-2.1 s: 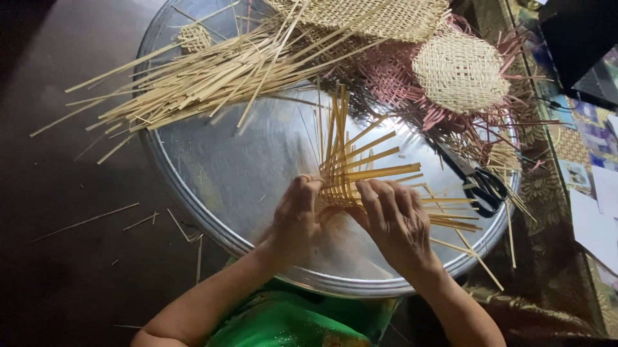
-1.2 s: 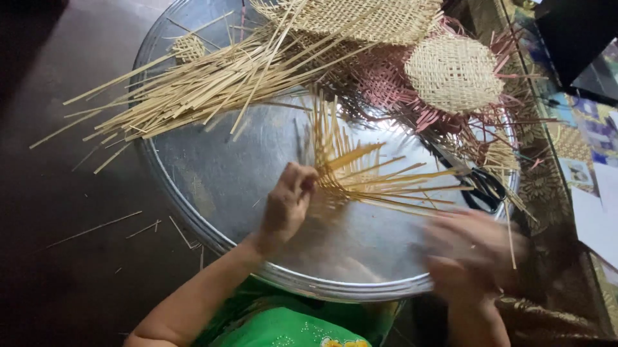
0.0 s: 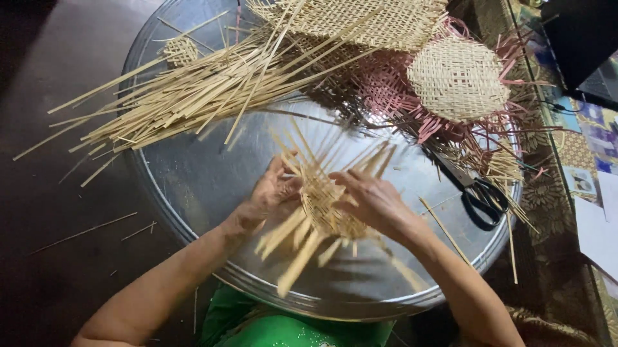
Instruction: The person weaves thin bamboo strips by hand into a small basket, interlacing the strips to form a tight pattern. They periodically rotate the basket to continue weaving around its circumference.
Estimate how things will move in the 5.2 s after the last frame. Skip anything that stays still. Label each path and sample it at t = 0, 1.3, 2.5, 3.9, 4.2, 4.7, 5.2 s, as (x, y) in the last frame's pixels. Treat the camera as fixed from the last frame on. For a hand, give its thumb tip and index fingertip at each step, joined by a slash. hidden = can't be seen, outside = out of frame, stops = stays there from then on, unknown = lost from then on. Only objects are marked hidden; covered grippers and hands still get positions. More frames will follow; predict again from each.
partly woven bamboo basket: (328, 204) (320, 295) (323, 314) (313, 312) (309, 312) (302, 303) (311, 304)
left hand: (305, 180)/(296, 151) (300, 275)/(303, 246) (314, 340)/(305, 287) (282, 304)/(284, 293) (275, 310)/(278, 306) (270, 298)/(282, 275) (286, 308)/(293, 263)
right hand: (337, 206)/(331, 178) (303, 296)/(309, 263) (309, 259)/(310, 267) (303, 268)/(307, 267) (299, 268)/(308, 269) (356, 275)/(345, 268) (318, 308)/(313, 274)

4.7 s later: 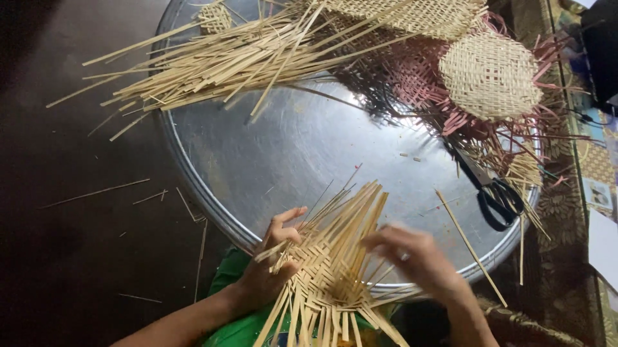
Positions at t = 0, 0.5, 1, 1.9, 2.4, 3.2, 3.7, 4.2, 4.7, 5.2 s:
partly woven bamboo basket: (322, 273) (325, 277) (326, 282) (338, 286) (336, 290) (330, 276) (326, 283) (326, 281) (326, 290) (323, 291)
left hand: (293, 264)/(302, 245) (305, 276)/(313, 235) (308, 280)/(304, 209) (319, 269)/(335, 232) (320, 269)/(330, 230) (314, 236)/(333, 214) (314, 242)/(333, 220) (313, 240)/(332, 221) (314, 243)/(334, 223) (311, 244)/(330, 230)
right hand: (372, 254)/(363, 247) (329, 284)/(327, 251) (332, 280)/(332, 241) (333, 277)/(334, 250) (347, 270)/(346, 252) (358, 247)/(338, 235) (360, 263)/(336, 254) (356, 254)/(343, 245) (356, 260)/(345, 248) (364, 250)/(365, 253)

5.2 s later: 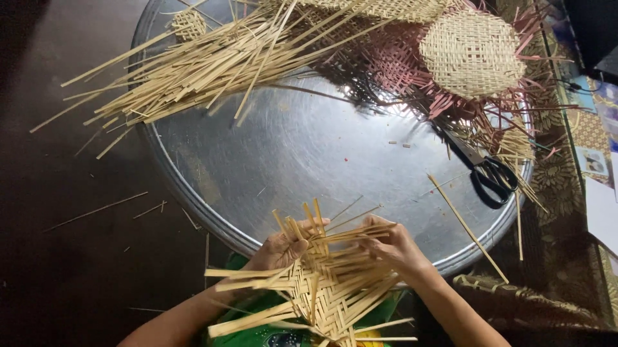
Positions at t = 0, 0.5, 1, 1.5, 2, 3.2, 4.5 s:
partly woven bamboo basket: (321, 284) (318, 240) (317, 225) (321, 231) (324, 240) (324, 236) (331, 184)
left hand: (305, 240)/(323, 224) (310, 199)/(331, 187) (314, 188)/(334, 173) (314, 203)/(333, 176) (286, 218)/(316, 177) (321, 197)/(339, 184) (335, 151)/(346, 136)
right hand: (358, 241)/(360, 243) (388, 210)/(396, 205) (393, 194)/(397, 190) (368, 220)/(366, 207) (338, 237)/(344, 209) (347, 227)/(342, 209) (361, 153)/(362, 151)

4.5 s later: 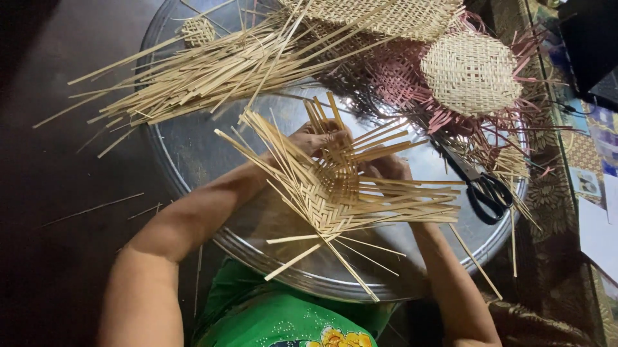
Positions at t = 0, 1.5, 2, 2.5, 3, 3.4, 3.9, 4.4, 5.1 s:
partly woven bamboo basket: (330, 191) (333, 193) (334, 197) (333, 199) (329, 213) (326, 231) (312, 138) (347, 162) (397, 170)
left hand: (335, 160)/(347, 146) (338, 138)/(339, 139) (346, 144)/(350, 137) (344, 142)/(346, 134) (344, 186)/(352, 172) (325, 200)/(337, 202) (301, 106)/(304, 105) (335, 150)/(330, 152) (380, 210)/(378, 170)
right hand: (361, 162)/(362, 160) (363, 158)/(359, 157) (355, 162)/(354, 162) (357, 168)/(356, 167) (350, 177)/(356, 178) (355, 196)/(355, 192) (514, 191)/(537, 179) (351, 199)/(363, 176) (439, 180)/(445, 156)

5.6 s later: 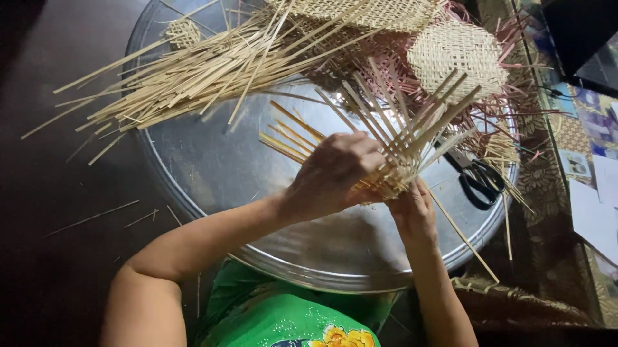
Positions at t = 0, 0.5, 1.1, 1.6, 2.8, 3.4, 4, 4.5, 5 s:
partly woven bamboo basket: (381, 173) (399, 152) (373, 161) stops
left hand: (390, 196)/(392, 157) (387, 167)/(390, 168) (396, 146)/(394, 137) (391, 165)/(393, 141) (390, 157)/(387, 148) (391, 164)/(392, 145) (388, 163)/(401, 132) (391, 168)/(398, 133) (391, 165)/(401, 127)
right hand: (410, 179)/(399, 163) (407, 193)/(422, 180) (380, 166)/(417, 126) (380, 169)/(408, 131) (384, 165)/(401, 154) (390, 166)/(408, 149) (388, 165)/(404, 152) (386, 164)/(399, 152) (387, 164)/(408, 142)

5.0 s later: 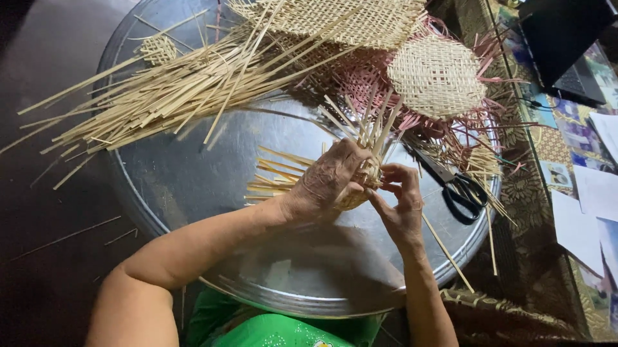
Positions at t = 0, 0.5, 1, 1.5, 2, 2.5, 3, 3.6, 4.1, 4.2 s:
left hand: (368, 189)/(375, 151) (364, 192)/(378, 154) (366, 197)/(369, 160) (365, 199)/(374, 165) (366, 196)/(373, 166) (366, 195)/(365, 153) (359, 197)/(370, 161) (358, 196)/(368, 149) stops
right hand: (363, 187)/(383, 165) (364, 190)/(382, 168) (364, 192)/(379, 161) (363, 191)/(380, 164) (360, 192)/(378, 167) (360, 188)/(375, 160) (359, 193)/(372, 174) (361, 190)/(376, 156) (361, 189)/(381, 160) (361, 189)/(378, 163)

